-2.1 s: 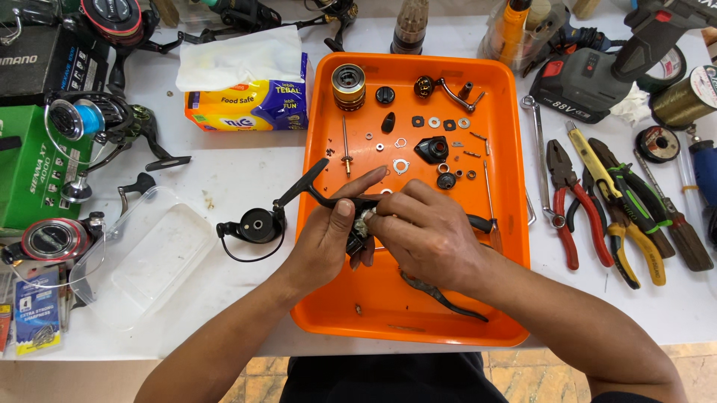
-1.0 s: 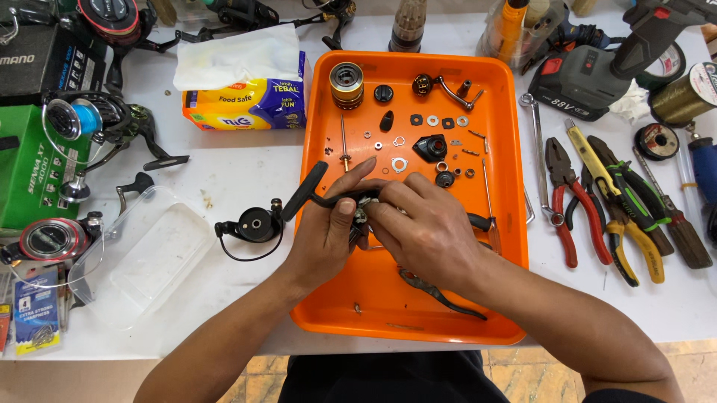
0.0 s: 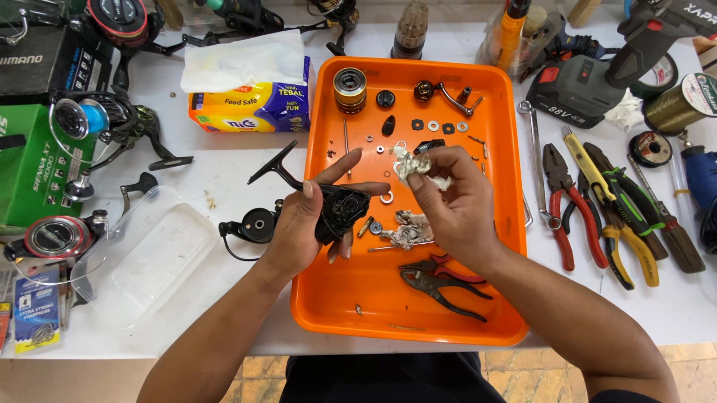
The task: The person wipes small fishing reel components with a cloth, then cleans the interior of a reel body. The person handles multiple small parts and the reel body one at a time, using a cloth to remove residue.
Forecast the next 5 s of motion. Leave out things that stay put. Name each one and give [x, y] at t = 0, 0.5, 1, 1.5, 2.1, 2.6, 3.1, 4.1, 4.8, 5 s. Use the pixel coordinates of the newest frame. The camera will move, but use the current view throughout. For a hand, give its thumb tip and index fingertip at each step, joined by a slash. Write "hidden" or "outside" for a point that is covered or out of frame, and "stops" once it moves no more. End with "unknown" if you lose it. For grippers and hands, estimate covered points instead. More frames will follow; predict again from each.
black fishing reel body: [338, 209] [353, 219] [346, 208] [321, 204] [359, 229] [377, 218] [364, 213] [356, 190] [337, 178] [335, 176]
crumpled stained white tissue: [413, 167] [369, 203] [379, 195] [346, 281] [346, 294] stops
left hand: [308, 179]/[356, 152] [343, 197]/[368, 161] [330, 192]/[358, 155] [273, 181]/[344, 149] [323, 181]/[374, 205] [353, 209]/[375, 192] [332, 193]/[367, 192] [347, 206]/[350, 160] [318, 175]/[324, 144] [313, 173]/[315, 150]
right hand: [416, 171]/[419, 165] [376, 207]/[375, 209] [383, 198]/[382, 195] [355, 276]/[353, 265] [374, 213]/[368, 189] [401, 184]/[398, 181] [423, 160]/[409, 167] [421, 165]/[406, 151] [414, 146]/[411, 138] [371, 266]/[367, 247]

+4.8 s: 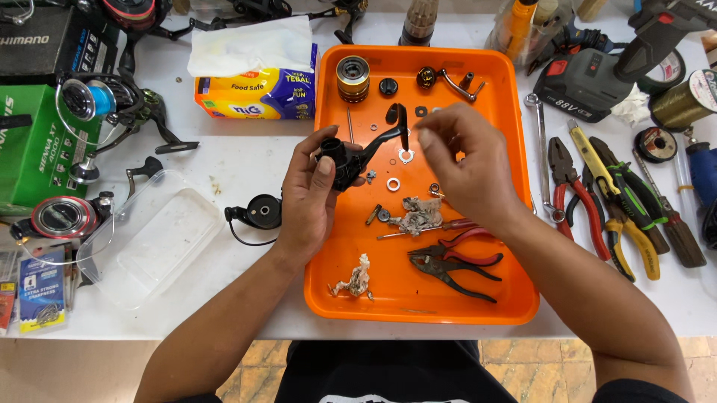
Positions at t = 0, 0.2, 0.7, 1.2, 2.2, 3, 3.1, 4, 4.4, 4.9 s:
black fishing reel body: [345, 163] [342, 162] [312, 170] [353, 233] [366, 229] stops
crumpled stained white tissue: [356, 279] [356, 279] [386, 243] [400, 191] [403, 206] [405, 206] [405, 207] [414, 207] [419, 235] [407, 231]
left hand: [327, 160]/[333, 130] [321, 159]/[324, 136] [272, 145]/[305, 137] [379, 224]/[370, 197] [392, 210]/[400, 218] [383, 203]/[394, 215] [386, 202]/[397, 214] [388, 211]/[391, 215] [377, 200]/[387, 194] [378, 193]/[385, 189]
right hand: [423, 133]/[420, 125] [377, 252]/[373, 233] [412, 241]/[402, 236] [419, 183]/[413, 191] [404, 216]/[392, 190] [396, 223]/[387, 182] [389, 232]/[383, 185] [395, 217]/[391, 196] [401, 232]/[399, 229] [404, 229]/[388, 230]

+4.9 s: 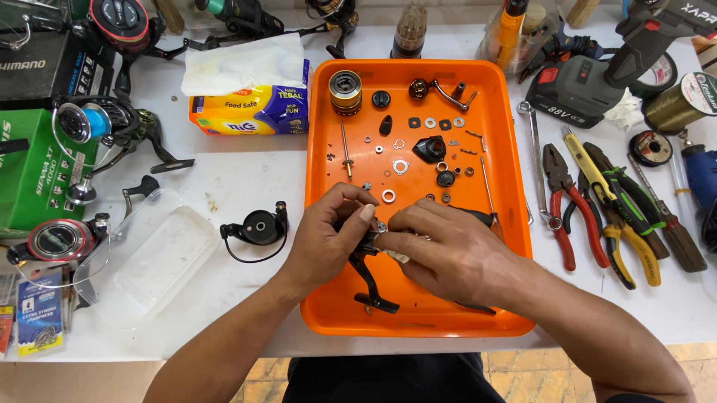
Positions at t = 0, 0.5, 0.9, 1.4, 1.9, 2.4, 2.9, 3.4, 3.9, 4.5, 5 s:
black fishing reel body: [358, 242] [358, 230] [368, 229] [366, 225] [355, 219] [367, 238] [360, 233] [369, 225] [365, 221] [357, 216] [357, 220]
crumpled stained white tissue: [398, 249] [404, 237] [408, 223] [415, 251] [404, 243] [410, 223] [405, 252] [412, 215] [412, 255] [410, 231] [414, 224]
left hand: [371, 207]/[378, 203] [383, 245]/[385, 204] [386, 238]/[385, 206] [384, 267]/[375, 182] [381, 246]/[364, 177] [392, 244]/[389, 238] [377, 261]/[385, 206] [382, 227]/[387, 201] [364, 277]/[388, 203] [385, 251]/[369, 184] [389, 248]/[367, 190]
right hand: [397, 244]/[381, 245] [396, 235]/[384, 230] [391, 237]/[380, 230] [399, 240]/[394, 239] [390, 244]/[381, 239] [389, 236]/[385, 236] [394, 244]/[390, 242] [393, 229]/[388, 225] [396, 241]/[391, 239] [393, 236]/[385, 233] [395, 238]/[390, 230]

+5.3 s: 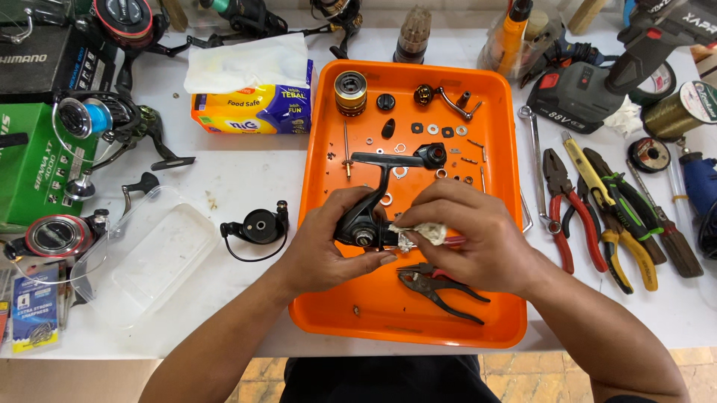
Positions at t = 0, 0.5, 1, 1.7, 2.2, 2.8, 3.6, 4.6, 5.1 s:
crumpled stained white tissue: [427, 233] [425, 210] [403, 230] [411, 238] [396, 239] [394, 246] [417, 230] [415, 227] [414, 217]
left hand: [389, 254]/[375, 193] [385, 254]/[377, 194] [388, 245]/[374, 191] [389, 255]/[380, 194] [386, 257]/[383, 197] [389, 273]/[390, 205] [391, 275]/[396, 199] [392, 255]/[393, 213] [389, 249]/[390, 205]
right hand: [408, 230]/[399, 222] [423, 216]/[413, 215] [398, 225]/[395, 208] [401, 242]/[388, 225] [398, 243]/[389, 238] [401, 258]/[392, 252] [404, 234]/[397, 221] [418, 239]/[414, 245] [424, 229]/[410, 227]

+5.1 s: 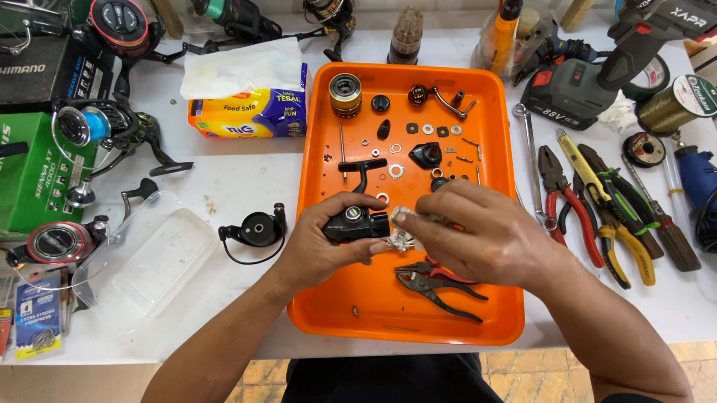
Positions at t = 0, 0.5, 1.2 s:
crumpled stained white tissue: [408, 216] [399, 220] [385, 227]
left hand: [385, 249]/[385, 205] [375, 242]/[380, 206] [352, 219]/[388, 225]
right hand: [418, 228]/[403, 226] [400, 221]/[398, 229] [390, 227]/[388, 236]

